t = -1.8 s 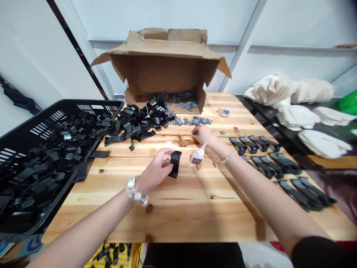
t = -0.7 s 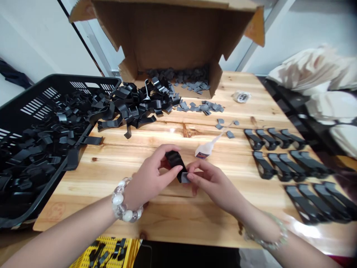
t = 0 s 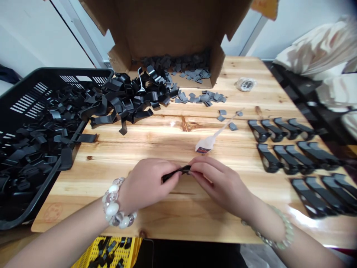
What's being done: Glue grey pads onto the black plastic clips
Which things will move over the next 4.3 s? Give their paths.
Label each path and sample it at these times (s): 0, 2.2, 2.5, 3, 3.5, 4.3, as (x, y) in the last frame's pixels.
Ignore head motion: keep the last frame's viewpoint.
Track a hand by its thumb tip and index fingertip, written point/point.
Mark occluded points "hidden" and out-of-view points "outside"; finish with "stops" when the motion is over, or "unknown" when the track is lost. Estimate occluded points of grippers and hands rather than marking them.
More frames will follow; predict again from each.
black plastic clip: (176, 173) (175, 160) (175, 160) (180, 171) stops
white glue bottle: (206, 144) (215, 138) (235, 128) (272, 145) (263, 152) (262, 152)
left hand: (181, 175)/(186, 175) (178, 160)/(180, 157) (176, 159)/(179, 157) (184, 170)/(186, 169) (184, 170)/(186, 157) (184, 171)/(187, 158)
right hand: (196, 174)/(190, 175) (208, 145)/(208, 147) (234, 131)/(238, 133) (268, 141)/(267, 127) (253, 151)/(260, 144) (249, 150)/(259, 146)

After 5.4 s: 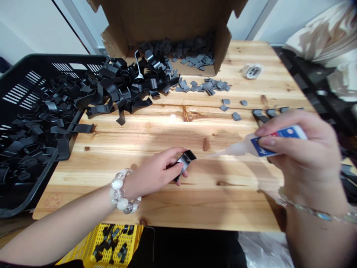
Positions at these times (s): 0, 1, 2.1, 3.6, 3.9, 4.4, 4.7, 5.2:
black plastic clip: (184, 164) (180, 165) (188, 165) (183, 157) (180, 152) (184, 154) (181, 149) (180, 148)
small grey pad: hidden hidden hidden hidden (237, 135) (196, 160) (193, 165) (196, 152)
white glue bottle: (271, 142) (267, 144) (198, 142) (214, 127) stops
left hand: (186, 164)/(189, 153) (184, 164)/(186, 151) (189, 165)/(196, 158) (184, 156)/(186, 149) (182, 152)/(182, 142) (186, 161)/(191, 146) (184, 157)/(188, 140) (183, 155)/(186, 141)
right hand: (254, 140)/(266, 134) (248, 142)/(259, 140) (209, 138)/(201, 141) (206, 136)/(210, 135) (229, 140)/(226, 140) (196, 162)/(200, 160) (200, 164)/(199, 168) (204, 154)/(196, 152)

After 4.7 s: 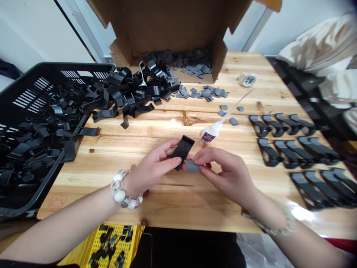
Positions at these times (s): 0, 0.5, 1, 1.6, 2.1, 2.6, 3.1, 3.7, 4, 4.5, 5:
black plastic clip: (182, 151) (181, 151) (183, 154) (186, 159) (186, 159) (185, 162) (184, 162) (184, 163) (184, 163) (184, 163) (220, 155)
small grey pad: (192, 167) (195, 155) (192, 149) (189, 154) (188, 156) (189, 155) (188, 155) (189, 156) (190, 155) (190, 155) hidden
left hand: (185, 158)/(188, 143) (183, 157)/(186, 144) (185, 161)/(185, 146) (188, 166)/(189, 149) (188, 165)/(188, 150) (188, 169)/(190, 151) (188, 170)/(192, 153) (188, 170)/(193, 154) (188, 170)/(192, 153) (187, 169)/(192, 153) (180, 153)/(184, 143)
right hand: (199, 166)/(198, 169) (203, 156)/(195, 154) (195, 151)/(201, 152) (192, 152)/(200, 155) (189, 157)/(200, 152) (190, 156)/(193, 151) (190, 155)/(192, 154) (190, 156)/(195, 162) (191, 155)/(196, 162) (190, 156)/(193, 161) (234, 149)/(230, 144)

